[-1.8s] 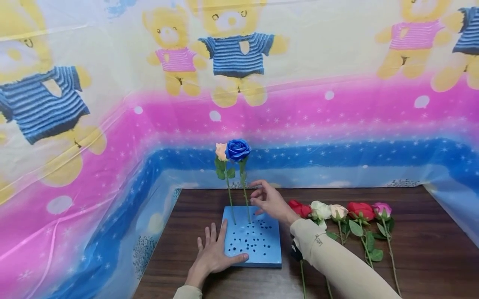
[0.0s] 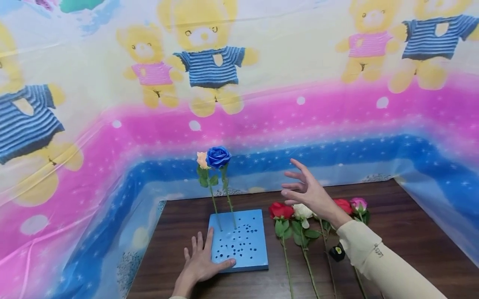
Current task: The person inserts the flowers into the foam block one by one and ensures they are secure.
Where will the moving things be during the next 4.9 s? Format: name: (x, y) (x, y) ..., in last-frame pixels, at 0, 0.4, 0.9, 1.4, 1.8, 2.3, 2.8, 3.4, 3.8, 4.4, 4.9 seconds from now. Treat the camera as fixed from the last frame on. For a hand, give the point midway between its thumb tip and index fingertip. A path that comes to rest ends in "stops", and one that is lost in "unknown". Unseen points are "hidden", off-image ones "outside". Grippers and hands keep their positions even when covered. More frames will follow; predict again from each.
pink rose: (362, 218) (362, 218) (362, 218) (362, 218) (362, 218) (362, 218) (362, 218) (362, 218) (362, 218) (362, 218) (367, 231)
right hand: (281, 173) (310, 169) (343, 172) (360, 183) (366, 195) (363, 214) (356, 219) (356, 219) (354, 219) (354, 227) (350, 229)

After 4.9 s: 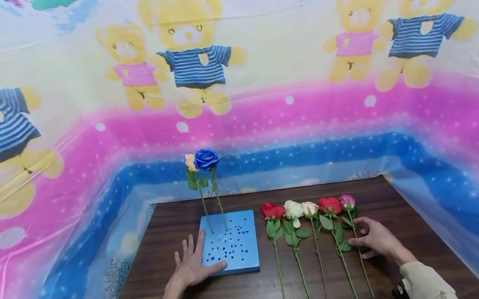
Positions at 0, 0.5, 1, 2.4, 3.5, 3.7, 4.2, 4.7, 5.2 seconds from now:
pink rose: (355, 231) (355, 232) (357, 227) (366, 192) (352, 169) (341, 168) (314, 167) (285, 170) (260, 174)
right hand: (340, 227) (343, 235) (344, 229) (350, 199) (335, 178) (325, 177) (301, 176) (274, 179) (251, 183)

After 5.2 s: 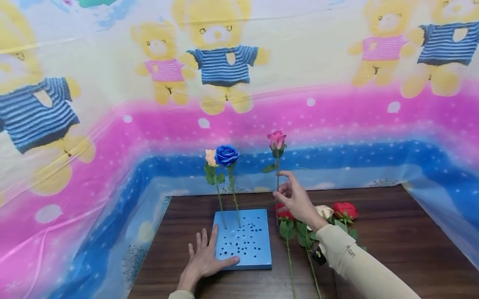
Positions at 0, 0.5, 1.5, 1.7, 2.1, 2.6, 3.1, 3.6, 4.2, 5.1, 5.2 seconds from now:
pink rose: (278, 174) (262, 176) (252, 177) stops
right hand: (268, 182) (254, 185) (244, 186) (244, 187) (244, 189) (244, 190) (247, 189) (260, 183) (289, 181) (339, 184) (343, 186)

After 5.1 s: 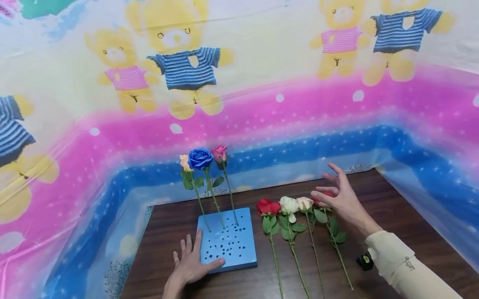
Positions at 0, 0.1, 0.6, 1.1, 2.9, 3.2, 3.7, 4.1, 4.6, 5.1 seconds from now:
red rose: (331, 233) (331, 233) (331, 233) (331, 233) (333, 235) (333, 235) (339, 231) (338, 220) (338, 207) (336, 191)
right hand: (312, 176) (317, 177) (325, 189) (331, 202) (323, 240) (325, 240) (329, 236) (329, 225) (328, 217) (326, 203)

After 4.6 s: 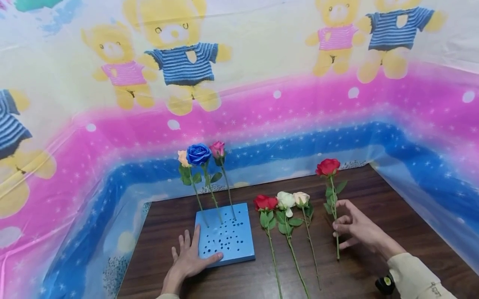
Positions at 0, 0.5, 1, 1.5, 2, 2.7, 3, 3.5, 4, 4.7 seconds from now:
red rose: (334, 201) (332, 185) (328, 168) (312, 162) (286, 160) (258, 163) (247, 165) (231, 168) (216, 174) (199, 188)
right hand: (324, 212) (322, 198) (316, 184) (299, 174) (276, 174) (250, 177) (240, 179) (227, 182) (214, 188) (199, 201)

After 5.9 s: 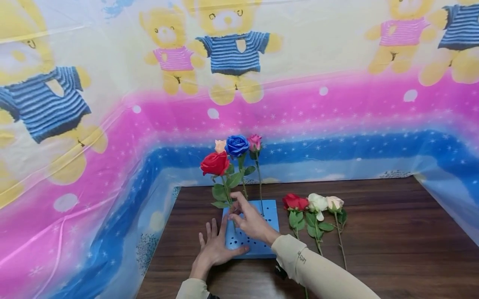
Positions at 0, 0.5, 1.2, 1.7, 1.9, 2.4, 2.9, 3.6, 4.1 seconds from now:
right hand: (225, 203) (225, 205) (224, 205) (224, 207) (225, 207) (231, 208) (251, 202) (302, 198) (330, 201)

